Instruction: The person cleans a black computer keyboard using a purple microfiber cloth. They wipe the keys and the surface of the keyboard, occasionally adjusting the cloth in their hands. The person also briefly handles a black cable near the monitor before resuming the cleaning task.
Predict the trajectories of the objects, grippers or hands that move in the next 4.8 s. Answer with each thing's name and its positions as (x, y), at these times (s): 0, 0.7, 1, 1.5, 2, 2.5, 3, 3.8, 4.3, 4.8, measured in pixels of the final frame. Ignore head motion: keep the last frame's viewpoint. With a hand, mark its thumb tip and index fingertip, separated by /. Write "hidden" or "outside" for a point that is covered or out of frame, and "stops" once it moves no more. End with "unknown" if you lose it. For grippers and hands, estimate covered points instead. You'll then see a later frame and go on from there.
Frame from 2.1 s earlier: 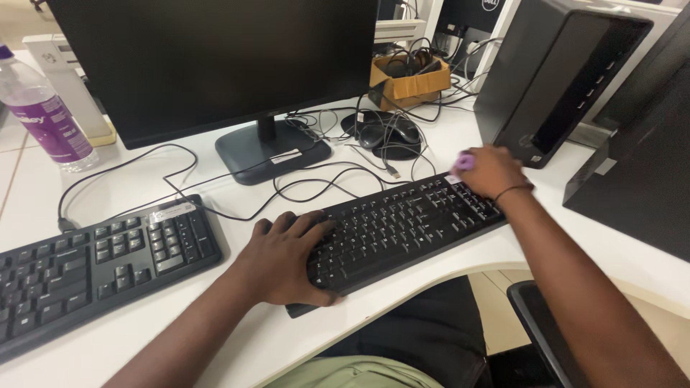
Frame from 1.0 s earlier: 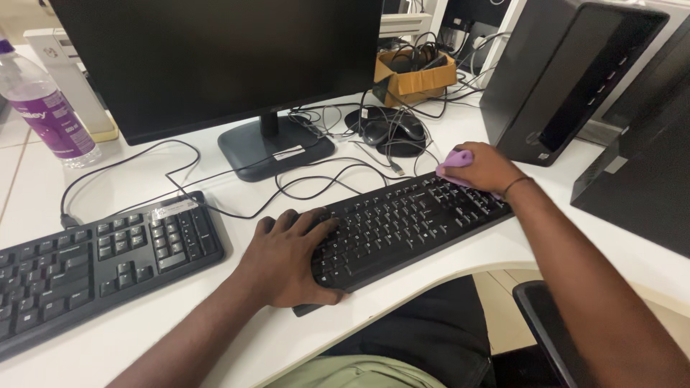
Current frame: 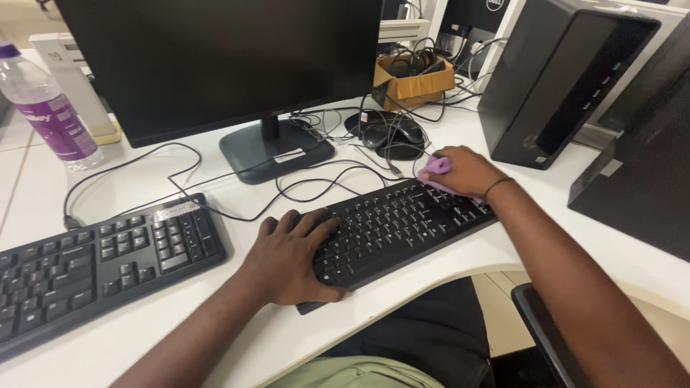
purple microfiber cloth: (436, 172) (427, 177) (466, 167) (396, 188) (337, 204) (472, 171) (505, 206) (447, 233) (456, 181) (425, 185)
left hand: (345, 302)/(329, 218) (343, 302)/(329, 218) (344, 303)/(329, 219) (345, 301)/(329, 218) (347, 300)/(316, 212) (348, 301)/(321, 216) (346, 304)/(324, 212) (345, 302)/(327, 218) (340, 305)/(335, 224) (348, 300)/(337, 221)
right hand: (422, 177)/(435, 168) (417, 171)/(426, 173) (460, 160)/(474, 159) (376, 186)/(390, 184) (334, 212)/(341, 194) (465, 162)/(477, 161) (489, 189)/(504, 192) (429, 225)/(452, 227) (447, 169)/(463, 169) (413, 188)/(427, 188)

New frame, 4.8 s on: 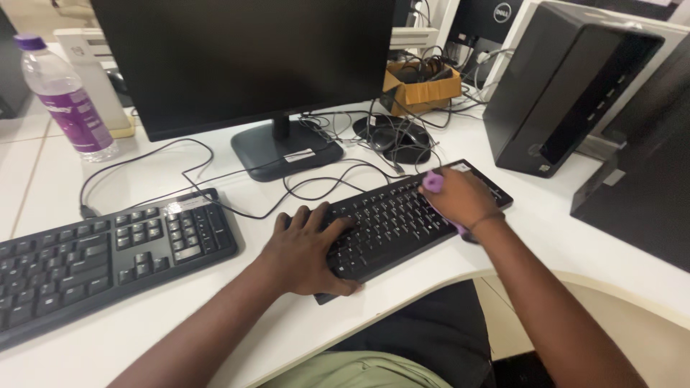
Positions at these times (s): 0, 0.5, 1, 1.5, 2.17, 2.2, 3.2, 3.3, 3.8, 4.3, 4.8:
purple microfiber cloth: (433, 188) (491, 194) (474, 177) (473, 187) (464, 188) (463, 187) (456, 184) (450, 178) (474, 172) (479, 188) (417, 208)
left hand: (356, 296)/(347, 219) (346, 299)/(345, 220) (349, 297)/(346, 222) (352, 295)/(346, 221) (346, 297)/(343, 220) (346, 297)/(342, 220) (342, 295)/(333, 208) (340, 297)/(334, 211) stops
right hand: (421, 190)/(434, 190) (475, 174)/(481, 179) (462, 167)/(476, 165) (459, 181)/(481, 172) (451, 184)/(471, 172) (449, 181)/(469, 169) (439, 179)/(454, 169) (435, 171)/(452, 158) (469, 162)/(488, 154) (477, 187)/(496, 181) (410, 205)/(426, 200)

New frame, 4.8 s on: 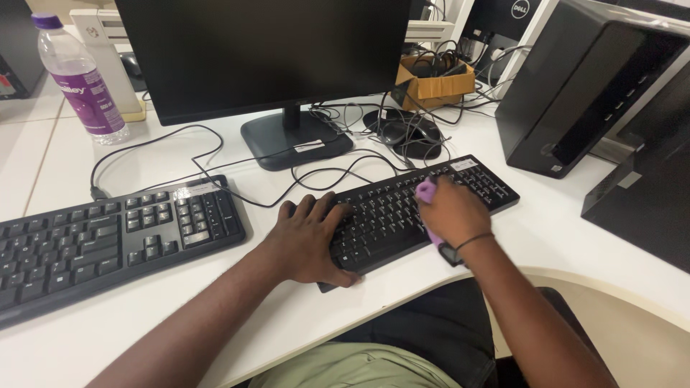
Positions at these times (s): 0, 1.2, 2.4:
purple microfiber cloth: (427, 204) (434, 189) (456, 174)
right hand: (420, 201)/(437, 197) (416, 176)/(430, 176) (452, 178)/(467, 171)

